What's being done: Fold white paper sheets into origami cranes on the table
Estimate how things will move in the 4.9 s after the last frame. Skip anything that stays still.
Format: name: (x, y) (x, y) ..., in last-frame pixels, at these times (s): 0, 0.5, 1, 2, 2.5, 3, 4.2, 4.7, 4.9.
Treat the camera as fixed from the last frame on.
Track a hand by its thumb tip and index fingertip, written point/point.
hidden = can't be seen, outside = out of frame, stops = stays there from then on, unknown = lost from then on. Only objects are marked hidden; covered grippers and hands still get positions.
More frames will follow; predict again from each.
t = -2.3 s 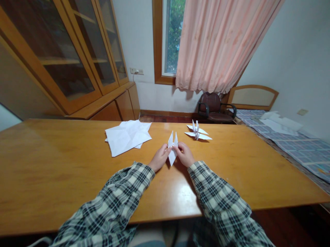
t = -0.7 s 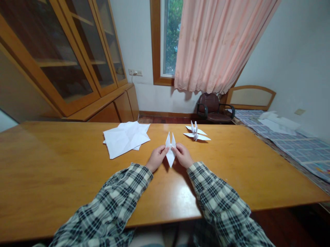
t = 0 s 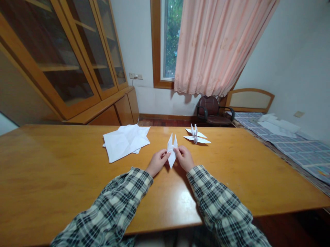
white origami crane: (172, 152) (176, 157) (178, 161) (175, 166) stops
left hand: (171, 153)/(170, 157) (175, 160)/(172, 164) (176, 161)/(173, 166) (169, 149)/(169, 153) (168, 147)/(168, 152) (167, 149)/(168, 147) (167, 152)/(167, 151) stops
right hand: (175, 148)/(177, 156) (177, 146)/(174, 148) (176, 147)/(173, 148) (169, 152)/(167, 156) (168, 153)/(167, 158) (170, 151)/(167, 153) (169, 153)/(167, 156) (171, 151)/(168, 154) (171, 151)/(168, 153)

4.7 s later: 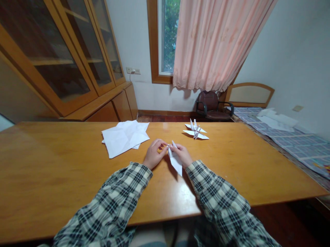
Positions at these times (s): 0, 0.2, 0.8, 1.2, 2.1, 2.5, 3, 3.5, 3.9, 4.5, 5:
white origami crane: (175, 161) (175, 161) (176, 160) (176, 160) (176, 160) (171, 153) (171, 154) (172, 154) (170, 155) (172, 160) (172, 162)
left hand: (167, 147)/(167, 146) (167, 147)/(168, 147) (168, 147)/(168, 148) (168, 148)/(168, 148) (168, 147)/(168, 150) (162, 142)/(163, 144) (162, 142)/(163, 145) (163, 142)/(164, 145) (166, 145)/(166, 148) (169, 148)/(168, 151) (171, 150)/(169, 154)

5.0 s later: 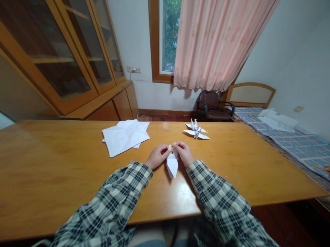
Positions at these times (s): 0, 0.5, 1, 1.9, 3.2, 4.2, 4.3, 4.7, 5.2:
white origami crane: (172, 162) (173, 162) (168, 151) (165, 143) (172, 147) (175, 149) stops
left hand: (171, 150)/(169, 153) (172, 151)/(171, 154) (167, 144)/(167, 147) (164, 143)/(165, 145) (167, 150)/(169, 151) (170, 148)/(173, 153) (170, 147)/(172, 152) stops
right hand: (173, 144)/(173, 148) (176, 141)/(176, 148) (172, 145)/(173, 146) (170, 150)/(169, 147) (172, 145)/(171, 149) (177, 141)/(177, 150) (177, 141)/(177, 150) (180, 140)/(178, 149) (180, 140)/(177, 148)

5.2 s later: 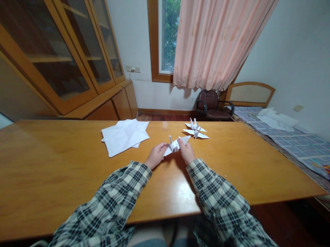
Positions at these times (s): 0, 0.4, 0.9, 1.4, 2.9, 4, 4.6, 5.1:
white origami crane: (175, 146) (174, 147) (175, 145) (174, 146) (173, 143) (196, 139) stops
left hand: (169, 145)/(170, 150) (169, 145)/(169, 151) (168, 145)/(169, 149) (168, 145)/(169, 150) (161, 141)/(157, 150) (152, 136)/(153, 144) (152, 136)/(153, 144) (156, 138)/(156, 146)

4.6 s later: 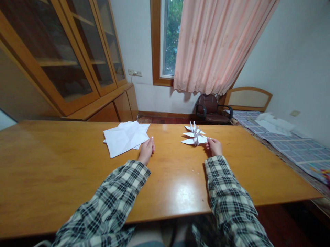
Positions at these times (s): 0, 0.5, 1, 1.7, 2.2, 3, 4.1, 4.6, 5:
creased white paper sheet: (125, 138) (125, 138) (125, 138) (125, 137) (123, 138) (124, 137) (121, 121) (162, 141) (170, 138)
left hand: (153, 138)/(153, 146) (156, 140)/(156, 148) (149, 142)/(147, 137) (142, 144)/(138, 137) (140, 144)/(136, 136) (137, 143)/(133, 136) (130, 134)/(125, 123) (166, 152)/(170, 139) (173, 157)/(178, 147)

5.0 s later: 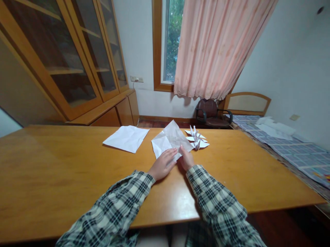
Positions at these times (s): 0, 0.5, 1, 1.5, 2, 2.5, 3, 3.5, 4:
creased white paper sheet: (171, 142) (169, 154) (169, 148) (169, 146) (169, 145) (170, 152) (171, 145) (164, 145) (161, 146)
left hand: (174, 161)/(179, 151) (156, 145)/(156, 142) (156, 146)/(157, 149) (156, 147)/(158, 148) (155, 148)/(157, 144) (154, 148)/(154, 148) (155, 147)/(159, 144) (162, 149)/(164, 147) (158, 147)/(158, 143)
right hand: (181, 145)/(177, 145) (183, 148)/(180, 145) (183, 148)/(180, 146) (185, 146)/(183, 143) (186, 146)/(184, 143) (187, 148)/(185, 148) (188, 147)/(188, 146) (183, 149)/(181, 147) (181, 150)/(177, 149)

